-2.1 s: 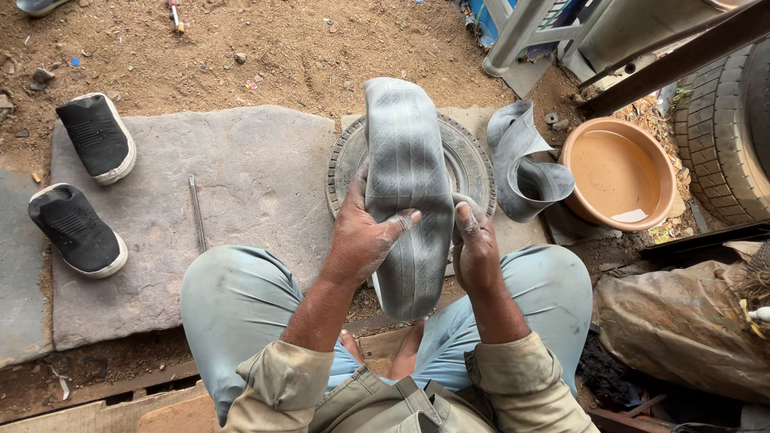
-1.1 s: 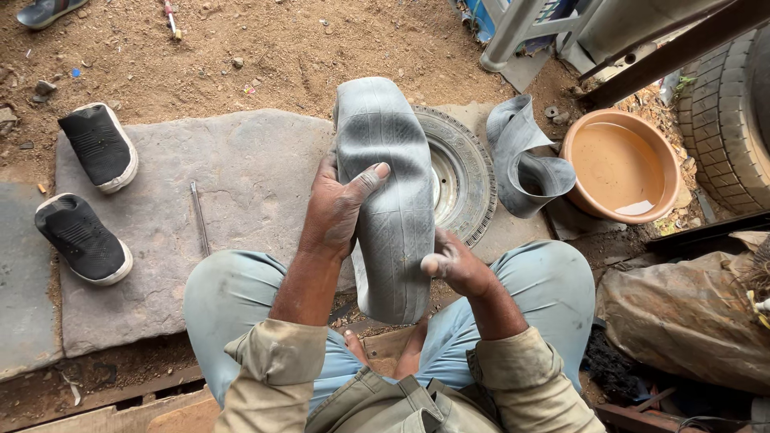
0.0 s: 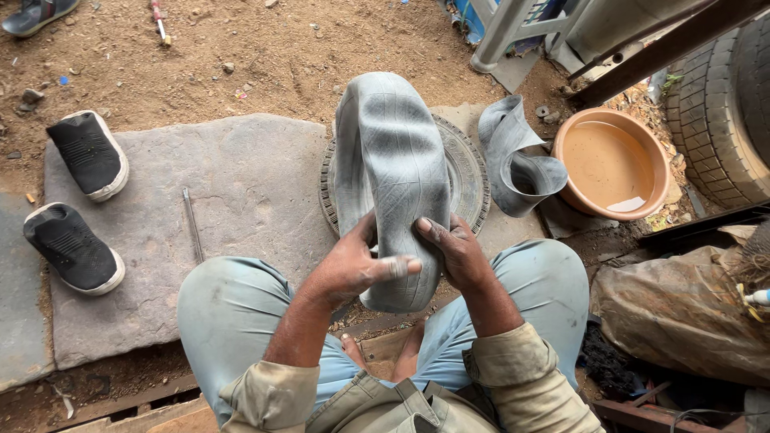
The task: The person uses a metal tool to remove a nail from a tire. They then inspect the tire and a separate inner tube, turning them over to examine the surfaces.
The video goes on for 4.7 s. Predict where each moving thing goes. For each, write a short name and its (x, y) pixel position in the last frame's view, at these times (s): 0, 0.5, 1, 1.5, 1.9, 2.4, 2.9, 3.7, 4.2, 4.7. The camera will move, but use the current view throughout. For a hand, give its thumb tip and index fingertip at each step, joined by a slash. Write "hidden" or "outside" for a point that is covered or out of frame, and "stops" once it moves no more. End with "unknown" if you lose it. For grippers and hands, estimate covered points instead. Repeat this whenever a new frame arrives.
grey patched rubber inner tube: (397, 190) (398, 190) (409, 229) (394, 194) (376, 184) (374, 181) (377, 184) (386, 217) (378, 183) (384, 187)
left hand: (414, 268)/(395, 208) (405, 252)/(403, 235) (374, 192)/(387, 170) (371, 175)/(375, 151) (349, 173)/(356, 151) (380, 186)/(366, 164) (416, 229)/(350, 170) (378, 220)/(377, 191) (362, 245)/(360, 220) (365, 253)/(364, 227)
right hand: (428, 221)/(412, 213) (458, 207)/(415, 198) (464, 208)/(417, 202) (473, 214)/(419, 210) (446, 222)/(410, 214) (429, 221)/(402, 214) (428, 219)/(406, 215) (455, 212)/(415, 198) (445, 200)/(436, 186) (427, 190)/(422, 185)

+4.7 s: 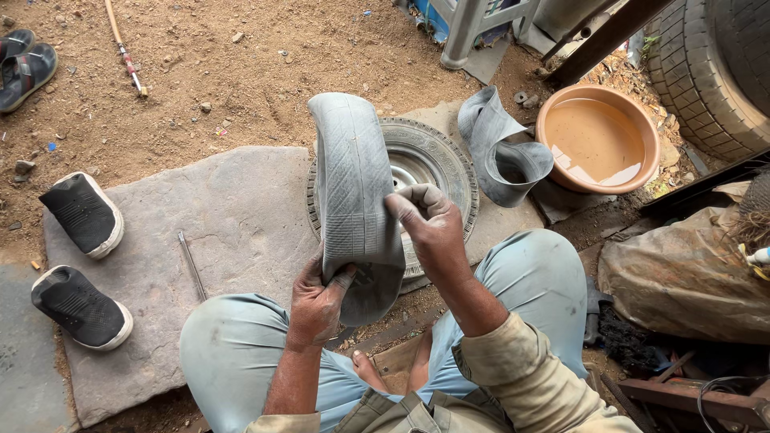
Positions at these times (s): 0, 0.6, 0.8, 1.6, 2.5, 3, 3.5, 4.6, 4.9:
left hand: (350, 271)/(346, 246) (352, 272)/(346, 246) (353, 273)/(345, 246) (350, 277)/(334, 229) (363, 211)/(370, 200) (361, 206)/(363, 199) (369, 210)/(372, 204) stops
right hand: (396, 202)/(393, 198) (373, 222)/(391, 196) (372, 220)/(389, 200) (380, 221)/(384, 214) (378, 226)/(378, 214) (382, 223)/(379, 214) (405, 215)/(387, 215) (413, 202)/(391, 209) (391, 227)/(382, 220)

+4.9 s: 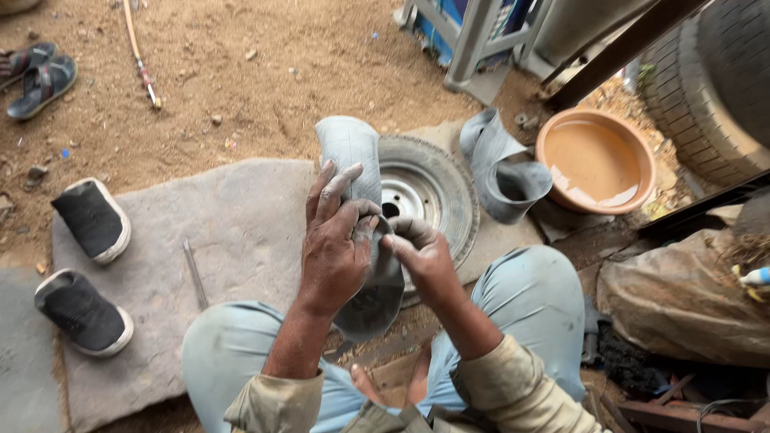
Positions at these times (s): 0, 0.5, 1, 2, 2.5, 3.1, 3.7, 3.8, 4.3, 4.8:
grey patched rubber inner tube: (362, 224) (382, 240) (372, 239) (379, 212) (384, 218) (384, 223) (384, 227) (384, 227) (383, 231) (387, 223)
left hand: (372, 222)/(376, 215) (378, 225)/(380, 195) (392, 273)/(344, 224) (368, 224)/(363, 197) (384, 222)/(380, 205) (384, 221)/(382, 209) (391, 219)/(386, 214) (391, 220)/(387, 216) (391, 219)/(388, 208) (340, 244)/(338, 247)
right hand: (391, 237)/(383, 231) (395, 233)/(396, 227) (390, 240)/(389, 231) (394, 208)/(395, 200) (399, 218)/(400, 208) (398, 224)/(397, 211) (401, 223)/(401, 216) (400, 220)/(401, 216) (403, 215)/(400, 209) (434, 192)/(448, 188)

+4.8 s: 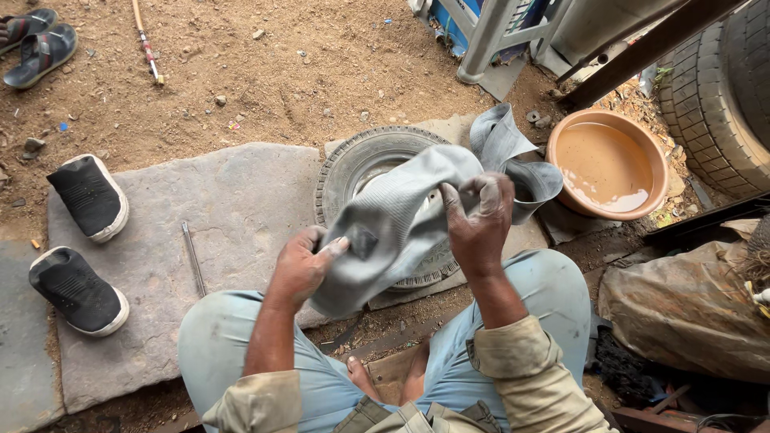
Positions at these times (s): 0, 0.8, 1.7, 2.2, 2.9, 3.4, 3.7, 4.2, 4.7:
grey patched rubber inner tube: (395, 223) (384, 214) (385, 213) (382, 235) (366, 220) (361, 227) (368, 214) (371, 212) (354, 216)
left hand: (345, 241)/(342, 243) (344, 200)/(352, 207) (393, 272)/(390, 240) (367, 230)/(376, 213) (360, 216)/(351, 193) (319, 193)/(334, 169) (369, 225)/(370, 199) (386, 243)/(373, 208) (327, 213)/(332, 187)
right hand: (447, 193)/(462, 191) (406, 257)/(393, 237) (459, 212)/(414, 182) (441, 256)/(399, 217) (435, 294)/(393, 262) (427, 286)/(395, 238) (414, 254)/(397, 213) (421, 239)/(410, 210) (432, 301)/(392, 264)

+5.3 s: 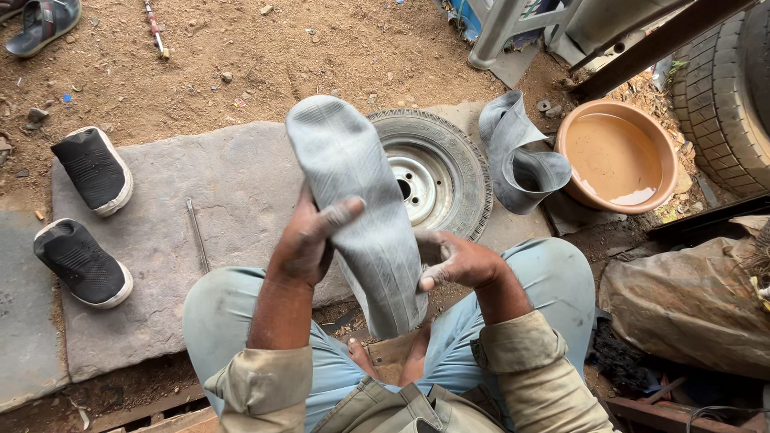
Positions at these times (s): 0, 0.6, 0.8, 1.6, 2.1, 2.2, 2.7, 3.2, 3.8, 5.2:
grey patched rubber inner tube: (361, 214) (363, 197) (363, 198) (391, 204) (391, 196) (388, 198) (376, 210) (369, 188) (372, 187) (364, 192)
left hand: (357, 208)/(344, 157) (371, 212)/(362, 182) (361, 193)/(354, 166) (370, 193)/(375, 174) (405, 229)/(402, 211) (396, 220)/(393, 205) (341, 169)/(357, 163) (371, 203)/(339, 148) (350, 156)/(333, 122) (350, 173)/(336, 136)
right hand: (426, 288)/(386, 242) (437, 221)/(405, 212) (447, 223)/(406, 213) (430, 233)/(409, 203) (439, 212)/(425, 191) (444, 209)/(427, 191) (448, 220)/(414, 202) (432, 238)/(403, 200) (442, 259)/(400, 211) (423, 262)/(400, 213)

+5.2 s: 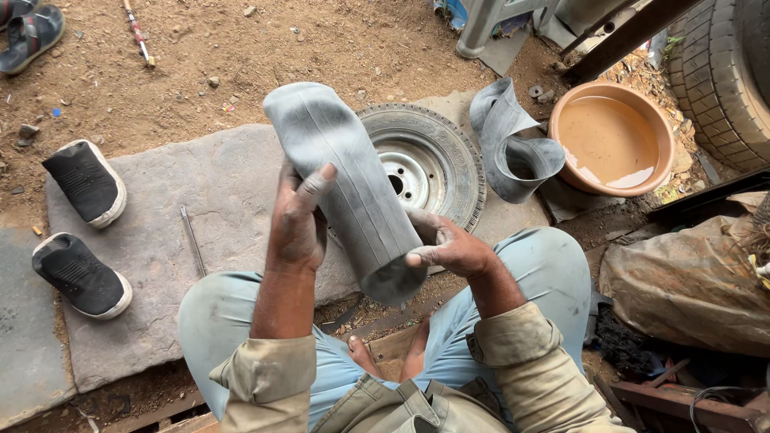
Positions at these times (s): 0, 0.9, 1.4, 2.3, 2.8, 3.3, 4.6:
grey patched rubber inner tube: (349, 192) (359, 200) (347, 198) (349, 188) (359, 199) (364, 199) (363, 194)
left hand: (330, 175)/(318, 138) (325, 162)/(327, 147) (323, 169)/(323, 147) (338, 191)/(337, 174) (329, 182)/(315, 145) (342, 185)/(343, 157) (330, 187)/(326, 146)
right hand: (412, 260)/(389, 211) (432, 235)/(395, 220) (406, 262)/(384, 230) (422, 226)/(393, 208) (428, 244)/(386, 218) (416, 228)/(395, 217) (441, 219)/(398, 213)

